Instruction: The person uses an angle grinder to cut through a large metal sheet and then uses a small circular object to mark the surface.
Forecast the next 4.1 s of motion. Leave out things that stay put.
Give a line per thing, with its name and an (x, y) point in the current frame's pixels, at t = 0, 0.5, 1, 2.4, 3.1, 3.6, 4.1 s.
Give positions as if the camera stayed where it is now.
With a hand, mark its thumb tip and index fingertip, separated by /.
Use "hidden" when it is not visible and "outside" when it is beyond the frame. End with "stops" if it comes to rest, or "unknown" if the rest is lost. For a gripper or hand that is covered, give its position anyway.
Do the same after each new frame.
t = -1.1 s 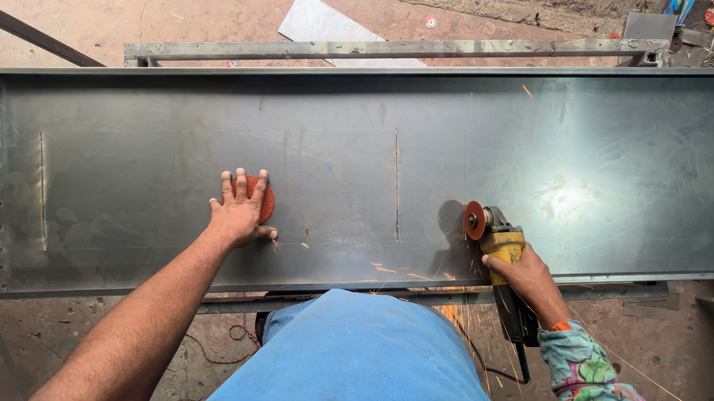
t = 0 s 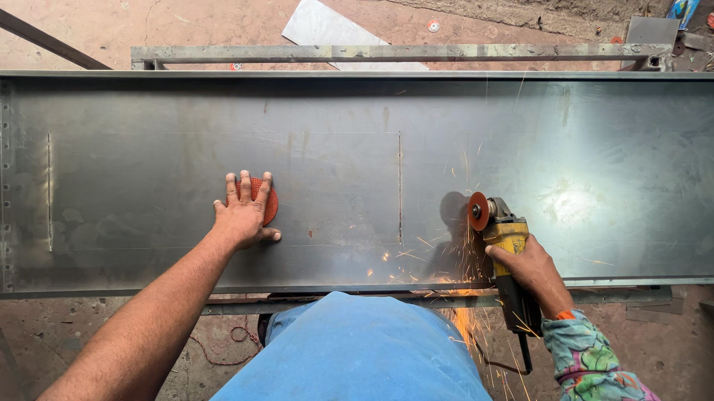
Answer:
yellow and black angle grinder: (508, 247) (507, 243) (505, 244) (503, 235) (505, 226) stops
right hand: (491, 250)/(510, 244) (491, 247)/(509, 242) (488, 248)/(506, 242) (488, 238)/(506, 231) (489, 230)/(505, 224) stops

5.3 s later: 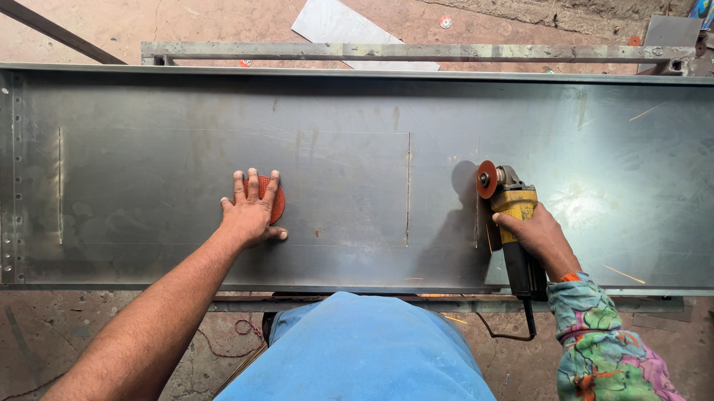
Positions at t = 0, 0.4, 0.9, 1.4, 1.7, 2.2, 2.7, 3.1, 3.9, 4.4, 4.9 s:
yellow and black angle grinder: (517, 215) (516, 211) (516, 210) (518, 201) (515, 203) (516, 195) (517, 190) (517, 189) (519, 180) (522, 176) (532, 197)
right hand: (498, 218)/(515, 214) (499, 215)/(516, 210) (497, 214)/(514, 209) (500, 205)/(515, 201) (497, 207)/(512, 203) (499, 199)/(514, 195) (498, 195)/(515, 191) (498, 192)/(515, 189) (500, 185)/(520, 183) (502, 180)/(520, 178) (515, 196)/(524, 192)

